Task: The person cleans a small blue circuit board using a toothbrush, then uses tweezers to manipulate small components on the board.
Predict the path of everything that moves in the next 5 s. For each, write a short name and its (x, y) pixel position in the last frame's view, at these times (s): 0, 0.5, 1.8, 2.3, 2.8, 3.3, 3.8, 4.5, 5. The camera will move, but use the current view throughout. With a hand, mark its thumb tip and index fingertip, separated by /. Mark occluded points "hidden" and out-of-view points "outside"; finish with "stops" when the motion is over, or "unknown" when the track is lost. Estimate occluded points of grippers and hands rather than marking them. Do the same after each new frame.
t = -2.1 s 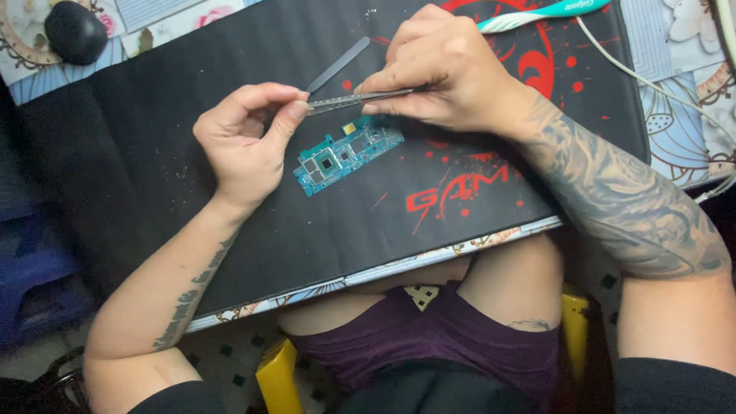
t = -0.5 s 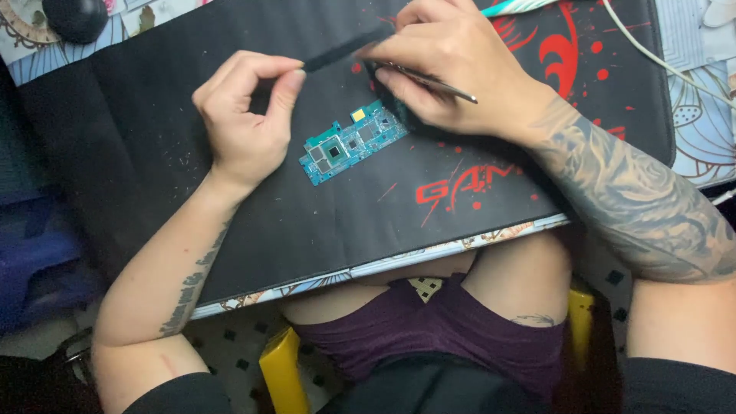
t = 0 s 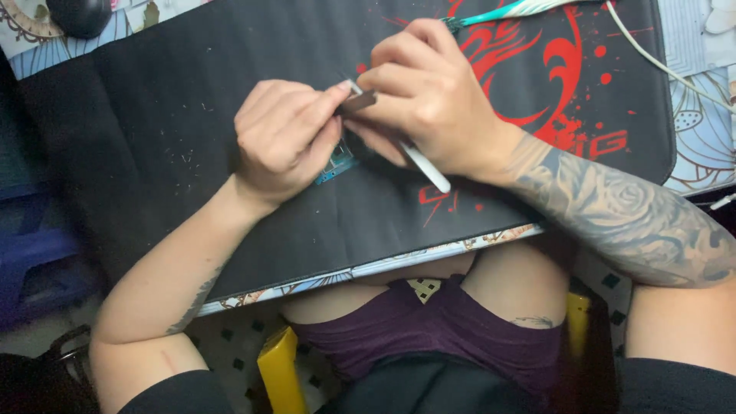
small blue circuit board: (339, 163) (339, 163) (324, 134) stops
silver tweezers with perforated handle: (408, 149) (433, 95) (407, 118) (408, 122) (406, 121) (409, 119) (435, 83) (419, 117) (417, 118)
black tweezers: (354, 103) (283, 116) (282, 151) (282, 153) (285, 156) (286, 157) (283, 154) stops
left hand: (330, 101)/(344, 89) (336, 110)/(326, 111) (333, 137)/(305, 147) (332, 135)/(303, 149) (333, 140)/(306, 150) (333, 141)/(304, 150) (331, 139)/(305, 149) (335, 138)/(309, 144) (333, 139)/(310, 146)
right hand: (340, 109)/(353, 104) (365, 101)/(373, 87) (352, 137)/(375, 135) (349, 135)/(373, 136) (349, 135)/(373, 136) (350, 135)/(377, 136) (373, 113)/(390, 104) (363, 139)/(386, 134) (361, 138)/(384, 135)

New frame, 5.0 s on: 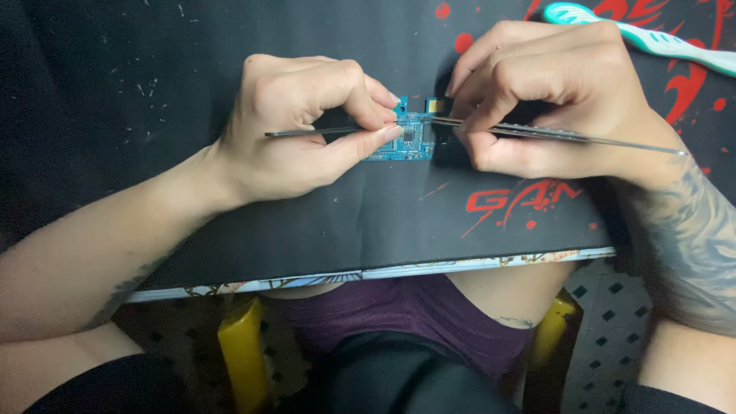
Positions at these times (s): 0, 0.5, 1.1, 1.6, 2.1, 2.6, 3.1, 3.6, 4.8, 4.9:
small blue circuit board: (411, 136) (410, 136) (410, 137) (427, 144) (444, 139) stops
silver tweezers with perforated handle: (552, 136) (545, 134) (543, 136) (579, 106) (594, 102) (563, 113) (554, 110) (537, 100) stops
black tweezers: (329, 131) (329, 132) (329, 133) (332, 139) (364, 167) (365, 161) stops
left hand: (398, 125)/(367, 130) (397, 124)/(366, 130) (397, 126)/(366, 131) (412, 130)/(381, 143) (432, 160)/(426, 163) (428, 157)/(424, 152) stops
right hand: (453, 141)/(483, 141) (446, 141)/(478, 140) (446, 142)/(478, 141) (473, 107)/(490, 107) (499, 150)/(517, 140) (494, 160)/(516, 152) (486, 162)/(513, 149) (478, 150)/(502, 136) (468, 143)/(483, 137) (471, 143)/(486, 136)

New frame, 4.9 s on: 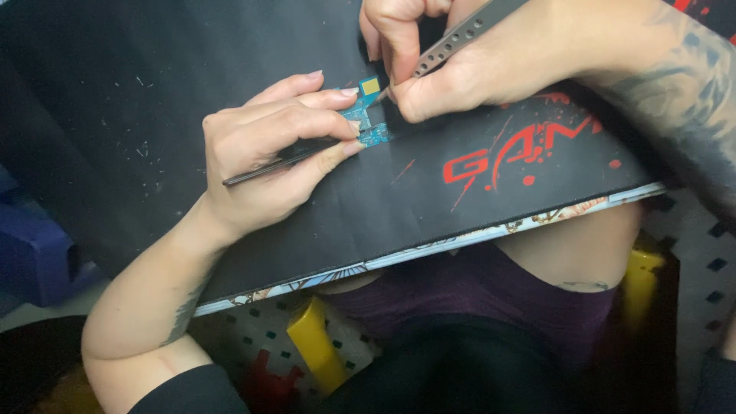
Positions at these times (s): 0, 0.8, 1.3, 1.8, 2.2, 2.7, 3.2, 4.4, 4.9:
small blue circuit board: (367, 118) (367, 119) (356, 150) (354, 142) (360, 141) (360, 141) (361, 141) (356, 143) (350, 145)
silver tweezers with perforated handle: (458, 40) (471, 35) (511, 102) (498, 48) (488, 60) (478, 48) (486, 75) (471, 187) (468, 187)
black tweezers: (293, 159) (293, 160) (278, 180) (276, 176) (281, 172) stops
left hand: (361, 138)/(348, 137) (361, 138)/(348, 134) (349, 155)/(337, 154) (350, 147)/(334, 152) (347, 143)/(337, 150) stops
right hand: (401, 108)/(412, 96) (392, 113)/(430, 95) (449, 180)/(462, 184) (421, 132)/(430, 124) (410, 133)/(418, 135) (406, 128)/(414, 127) (400, 142)/(420, 132) (375, 141)/(434, 159) (379, 143)/(434, 173)

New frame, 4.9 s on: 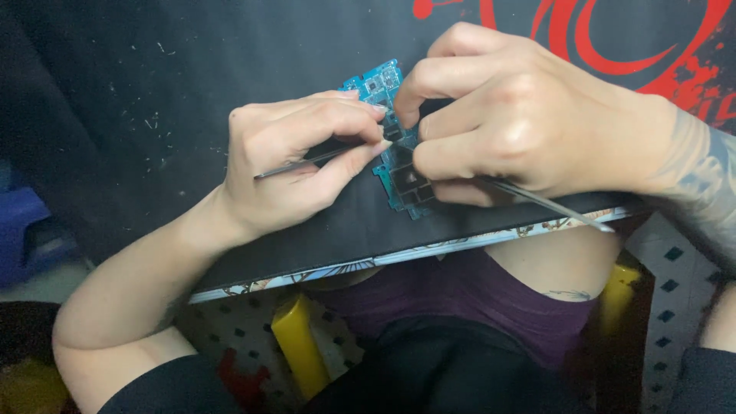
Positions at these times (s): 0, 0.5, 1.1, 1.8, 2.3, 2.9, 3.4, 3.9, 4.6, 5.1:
small blue circuit board: (392, 139) (391, 139) (390, 139) (392, 139) (394, 140) (397, 151) (403, 171) (414, 174) stops
silver tweezers with perforated handle: (508, 189) (507, 213) (507, 215) (512, 214) (524, 191) (442, 143) (465, 139) (550, 59) (541, 104) (530, 116)
black tweezers: (319, 159) (317, 159) (317, 159) (318, 158) (318, 159) (260, 162) (265, 156) (332, 198) (336, 205) (340, 193)
left hand: (383, 139)/(375, 141) (381, 136)/(373, 143) (381, 138)/(372, 144) (381, 135)/(372, 145) (384, 140)/(372, 144) (331, 130)/(292, 126) (350, 140)/(331, 135) (406, 184)/(403, 168) (393, 185)/(397, 192) (396, 178)/(400, 181)
right hand: (423, 140)/(476, 173) (403, 154)/(454, 173) (404, 154)/(460, 174) (405, 148)/(459, 173) (414, 150)/(467, 163) (384, 135)/(366, 145) (413, 171)/(427, 127) (454, 58)/(421, 50) (452, 169)/(471, 166) (451, 172)/(471, 169)

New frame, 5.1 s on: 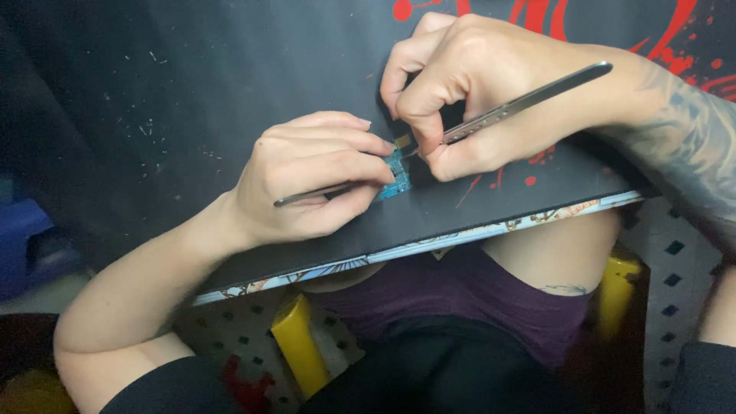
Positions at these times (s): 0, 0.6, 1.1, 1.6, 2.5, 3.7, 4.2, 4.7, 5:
small blue circuit board: (396, 173) (400, 174) (406, 172) (407, 171) (408, 170) (408, 171) (407, 173) (396, 162) (407, 142)
silver tweezers with perforated handle: (508, 109) (522, 93) (520, 102) (517, 103) (514, 80) (517, 79) (535, 83) (470, 100) (500, 44)
black tweezers: (329, 190) (329, 187) (338, 184) (339, 181) (338, 179) (339, 180) (338, 179) (322, 164) (319, 187)
left hand: (383, 174)/(386, 177) (392, 173)/(388, 177) (393, 167)/(393, 175) (395, 166)/(395, 171) (396, 165)/(396, 170) (393, 167)/(397, 171) (398, 168)/(396, 169) (382, 152)/(378, 144) (390, 166)/(385, 163)
right hand: (436, 167)/(454, 163) (453, 171)/(469, 166) (451, 176)/(472, 162) (450, 181)/(469, 163) (451, 162)/(466, 151) (447, 162)/(462, 155) (455, 170)/(477, 156) (454, 151)/(396, 96) (436, 59)/(399, 51)

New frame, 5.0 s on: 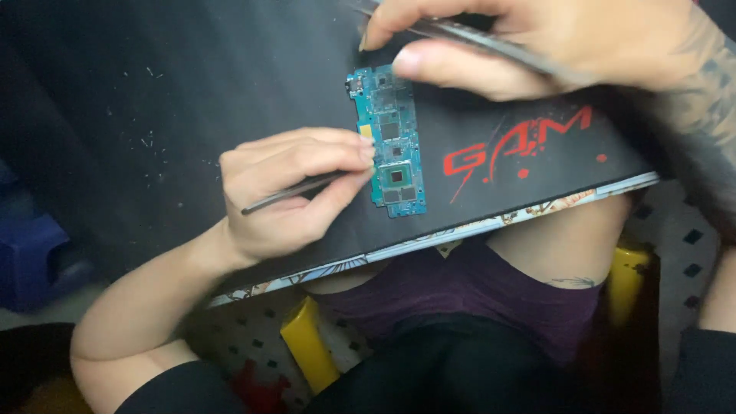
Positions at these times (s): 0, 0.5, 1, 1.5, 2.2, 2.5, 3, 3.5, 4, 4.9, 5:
silver tweezers with perforated handle: (471, 39) (509, 64) (500, 63) (488, 47) (498, 50) (509, 84) (513, 92) (479, 177) (471, 191) (488, 161) (488, 162)
black tweezers: (305, 187) (316, 184) stops
left hand: (374, 164)/(367, 162) (373, 151)/(377, 158) (374, 151)/(377, 153) stops
right hand: (409, 57)/(375, 51) (450, 134)/(456, 120) (452, 133)/(450, 128) (445, 117)/(452, 108) (439, 118)/(455, 110) (437, 134)/(462, 126) (437, 141)/(468, 141) (417, 150)/(460, 146) (410, 165)/(453, 174) (416, 142)/(472, 142) (415, 145)/(470, 141)

